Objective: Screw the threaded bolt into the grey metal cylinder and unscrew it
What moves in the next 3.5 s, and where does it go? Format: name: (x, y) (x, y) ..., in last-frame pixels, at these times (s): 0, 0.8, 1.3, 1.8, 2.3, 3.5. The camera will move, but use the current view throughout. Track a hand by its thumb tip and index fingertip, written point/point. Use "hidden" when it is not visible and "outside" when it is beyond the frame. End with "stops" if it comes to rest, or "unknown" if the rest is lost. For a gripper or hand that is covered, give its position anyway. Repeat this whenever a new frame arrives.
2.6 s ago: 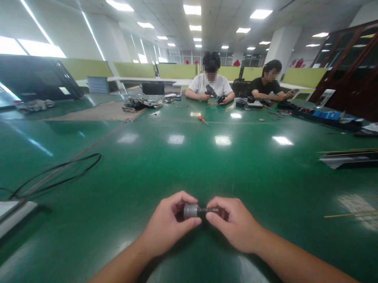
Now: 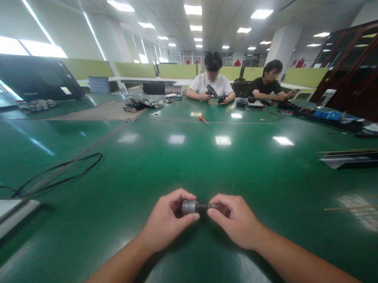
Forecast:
grey metal cylinder with threaded shaft: (192, 207) (191, 205) (191, 205) (190, 205) (189, 204) (184, 200)
left hand: (199, 216)/(194, 203) (198, 215)/(193, 202) (198, 214)/(193, 201) (197, 213)/(193, 201) (196, 212)/(192, 200) (192, 208)/(186, 197)

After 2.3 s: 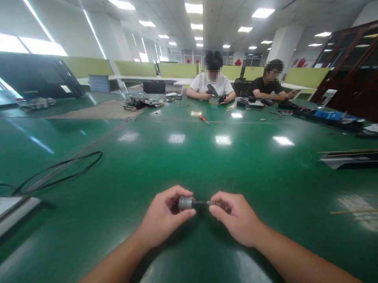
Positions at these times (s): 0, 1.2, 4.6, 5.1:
right hand: (211, 210)/(212, 214) (212, 208)/(213, 213) (211, 219)/(195, 219) (210, 227)/(196, 222)

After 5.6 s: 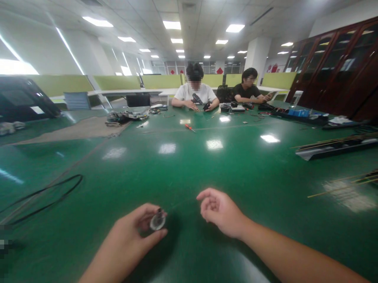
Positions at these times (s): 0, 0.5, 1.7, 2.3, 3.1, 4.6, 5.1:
grey metal cylinder with threaded shaft: (158, 221) (191, 219) (192, 219) (192, 220) (192, 219) stops
left hand: (166, 231)/(161, 221) (192, 228)/(193, 214) (195, 226)/(192, 221) (194, 228)/(191, 221) (194, 225)/(191, 219) stops
right hand: (203, 218)/(199, 203) (208, 223)/(200, 206) (202, 223)/(198, 219) stops

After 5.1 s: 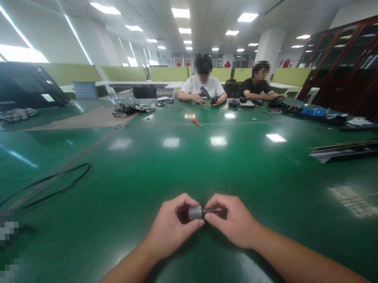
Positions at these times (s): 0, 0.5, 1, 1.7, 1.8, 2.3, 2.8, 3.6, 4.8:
grey metal cylinder with threaded shaft: (198, 212) (197, 211) (197, 210) (197, 209) (197, 208) (197, 208) (196, 207) stops
left hand: (202, 221)/(197, 212) (201, 220)/(197, 211) (202, 219)/(197, 210) (201, 217)/(197, 208) (202, 217)/(197, 208) (201, 217)/(196, 206) (202, 217)/(195, 206) (202, 217)/(194, 205) (200, 216)/(193, 204)

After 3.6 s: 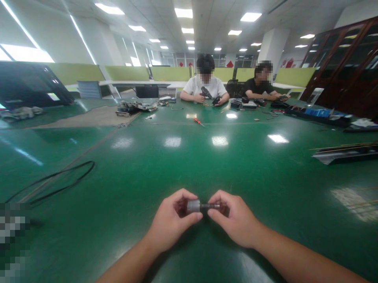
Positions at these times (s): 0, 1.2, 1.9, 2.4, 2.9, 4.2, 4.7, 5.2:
left hand: (203, 215)/(196, 204) (201, 214)/(194, 202) (201, 215)/(193, 203) (198, 216)/(191, 205) (197, 223)/(190, 208) (195, 220)/(189, 206) stops

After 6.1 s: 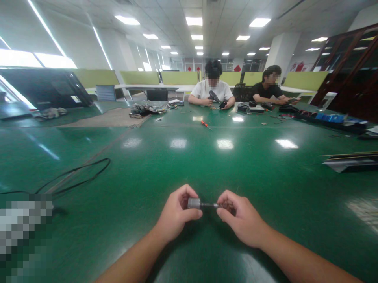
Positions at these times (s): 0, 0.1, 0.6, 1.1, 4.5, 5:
right hand: (219, 210)/(220, 211) (219, 211)/(219, 212) (219, 210)/(220, 211) (219, 211)/(220, 211) (219, 214)/(213, 216) (218, 216)/(213, 217)

